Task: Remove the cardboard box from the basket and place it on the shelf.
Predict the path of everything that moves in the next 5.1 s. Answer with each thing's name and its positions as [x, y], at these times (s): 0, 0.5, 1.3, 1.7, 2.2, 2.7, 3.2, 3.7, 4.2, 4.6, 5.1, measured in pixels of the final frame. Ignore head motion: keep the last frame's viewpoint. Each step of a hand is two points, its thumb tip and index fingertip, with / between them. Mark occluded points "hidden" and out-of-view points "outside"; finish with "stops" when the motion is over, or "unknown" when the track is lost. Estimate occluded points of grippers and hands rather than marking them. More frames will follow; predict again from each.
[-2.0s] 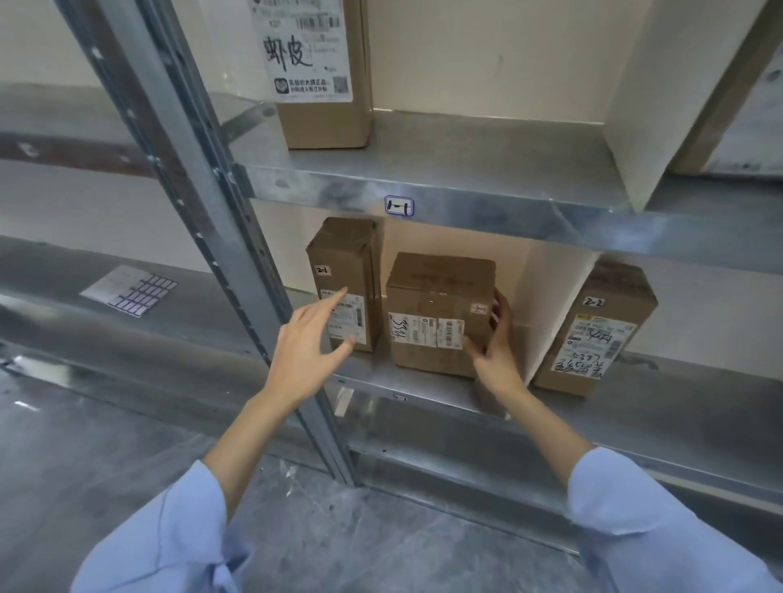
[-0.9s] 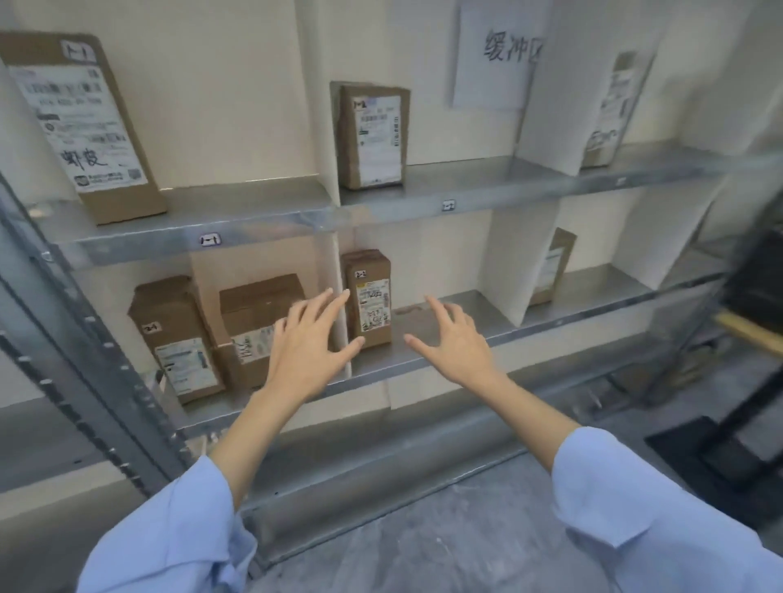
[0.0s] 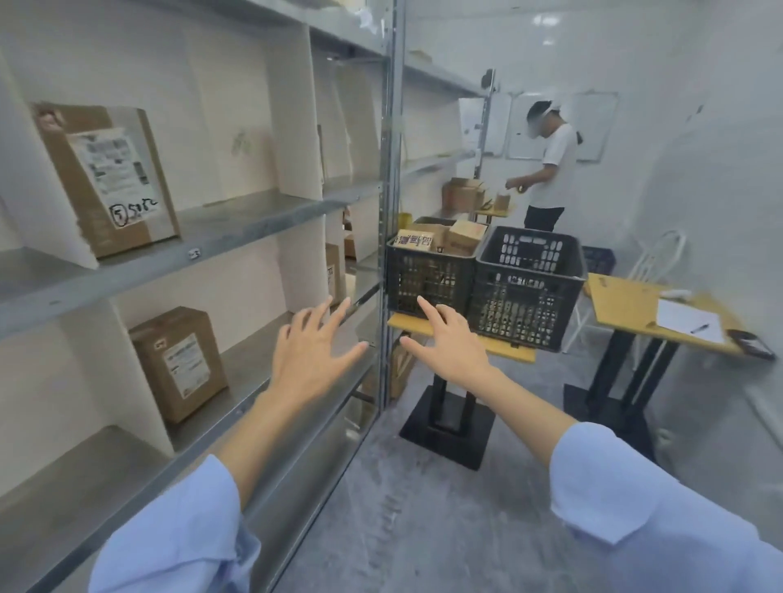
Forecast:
square cardboard box with purple print, tagged 2-2: [415, 240] [415, 240] [415, 240] [415, 240] [417, 242] [420, 244] [426, 234] [432, 223] [436, 218] [426, 212] [400, 209]
left hand: [366, 338]/[348, 294] [433, 282]/[419, 251] [434, 230]/[425, 215] [415, 228]/[404, 215] [413, 236]/[404, 224] [416, 238]/[411, 229] [421, 229]/[415, 220] [423, 227]/[414, 223] [428, 233]/[415, 210] [425, 225]/[404, 200] [402, 227]/[379, 206]
right hand: [403, 333]/[422, 294] [461, 287]/[475, 261] [453, 236]/[465, 224] [432, 233]/[440, 225] [424, 239]/[434, 235] [427, 241]/[437, 239] [435, 233]/[444, 228] [441, 228]/[449, 225] [452, 234]/[461, 210] [436, 226]/[442, 199] [416, 214]/[413, 200]

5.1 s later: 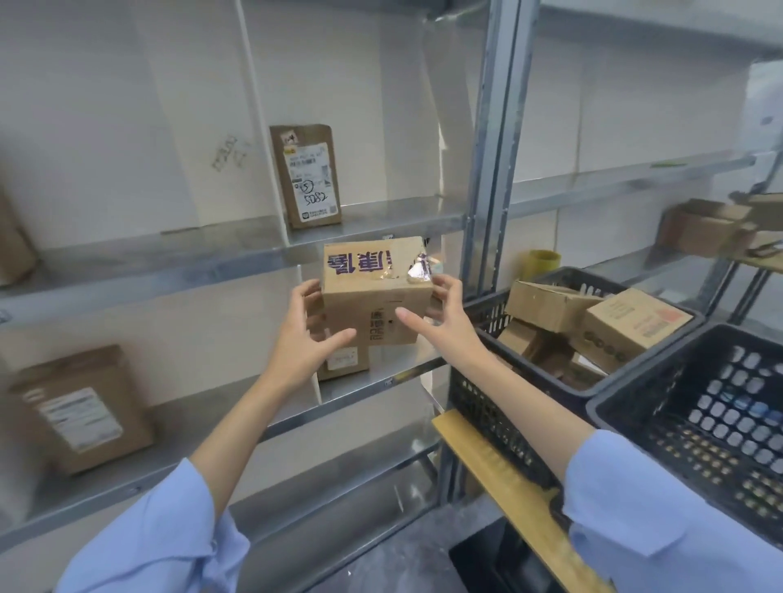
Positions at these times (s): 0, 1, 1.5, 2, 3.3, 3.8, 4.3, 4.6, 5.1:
square cardboard box with purple print, tagged 2-2: [376, 291] [273, 297] [200, 322] [24, 378] outside outside outside outside outside
left hand: [357, 331]/[325, 281] [261, 363]/[208, 311] [191, 398]/[133, 350] outside outside outside outside outside outside
right hand: [395, 310]/[428, 272] [308, 345]/[337, 283] [242, 366]/[270, 308] [77, 418]/[115, 327] outside outside outside outside outside

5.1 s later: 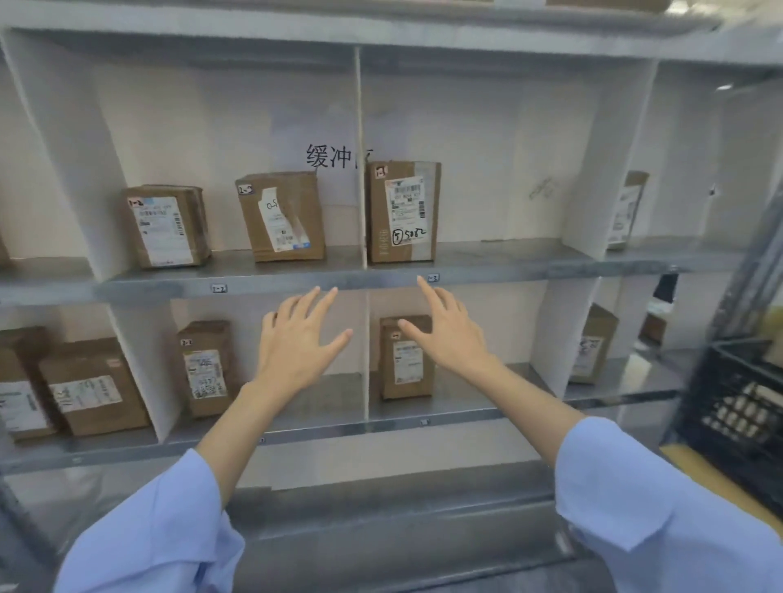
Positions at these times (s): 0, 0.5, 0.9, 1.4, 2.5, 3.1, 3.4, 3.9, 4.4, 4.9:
left hand: [350, 329]/[333, 287] [673, 326]/[652, 283] outside outside outside outside outside outside outside outside
right hand: [401, 316]/[422, 272] [720, 340]/[760, 300] outside outside outside outside outside outside outside outside

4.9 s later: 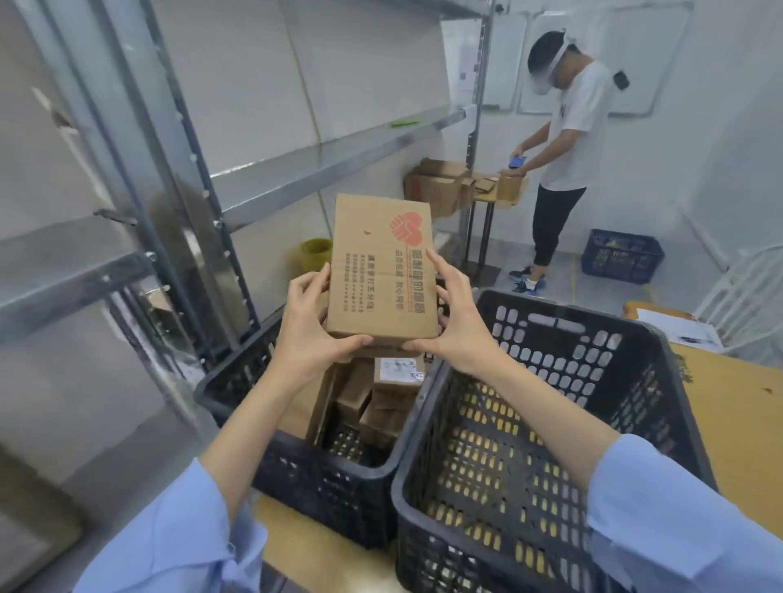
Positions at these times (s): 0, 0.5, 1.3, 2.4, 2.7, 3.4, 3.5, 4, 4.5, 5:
cardboard box with red heart logo, tagged 1-2: [384, 271] [215, 328] hidden hidden hidden hidden hidden hidden hidden hidden
left hand: [369, 337]/[328, 263] [215, 416]/[99, 330] unknown
right hand: [400, 346]/[424, 251] [270, 378]/[284, 281] unknown

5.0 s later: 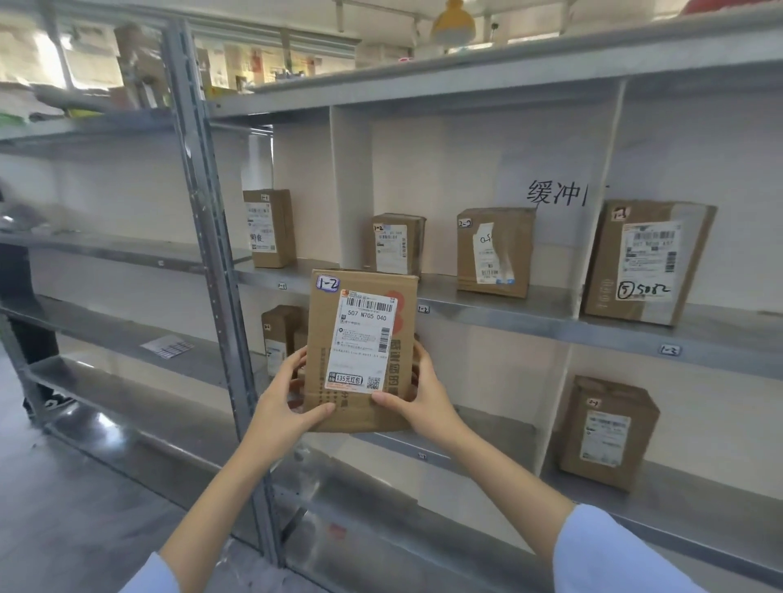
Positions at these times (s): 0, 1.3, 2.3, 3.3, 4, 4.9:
square cardboard box with purple print, tagged 2-2: [495, 251] [495, 251] [480, 248] [444, 211] [392, 198] [411, 248]
cardboard box with red heart logo, tagged 1-2: [361, 351] [509, 245] [503, 251] [519, 246] [485, 241] [489, 240]
left hand: [334, 405]/[314, 346] [449, 275]/[438, 250] [477, 274]/[464, 239] [435, 241]/[415, 205] [384, 230]/[359, 191] [396, 282]/[376, 240]
right hand: [370, 395]/[407, 338] [513, 287]/[559, 241] [519, 295]/[570, 255] [530, 293]/[588, 253] [491, 275]/[531, 241] [493, 297]/[516, 263]

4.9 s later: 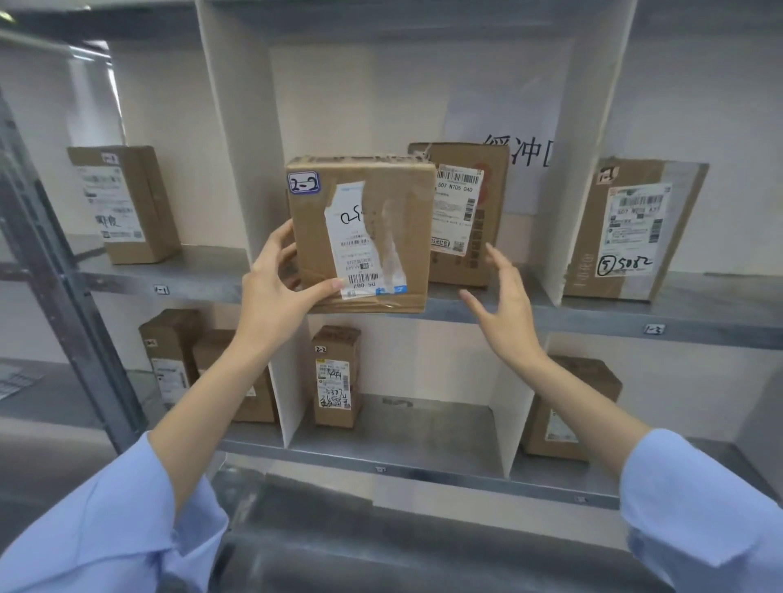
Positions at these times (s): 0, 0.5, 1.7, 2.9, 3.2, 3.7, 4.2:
square cardboard box with purple print, tagged 2-2: [362, 234] [397, 369] [419, 398] hidden hidden hidden hidden
left hand: [341, 284]/[302, 223] [374, 419]/[346, 360] [401, 427]/[384, 400] outside outside outside outside
right hand: [465, 289]/[490, 243] [480, 378]/[492, 337] [462, 414]/[473, 383] outside outside outside outside

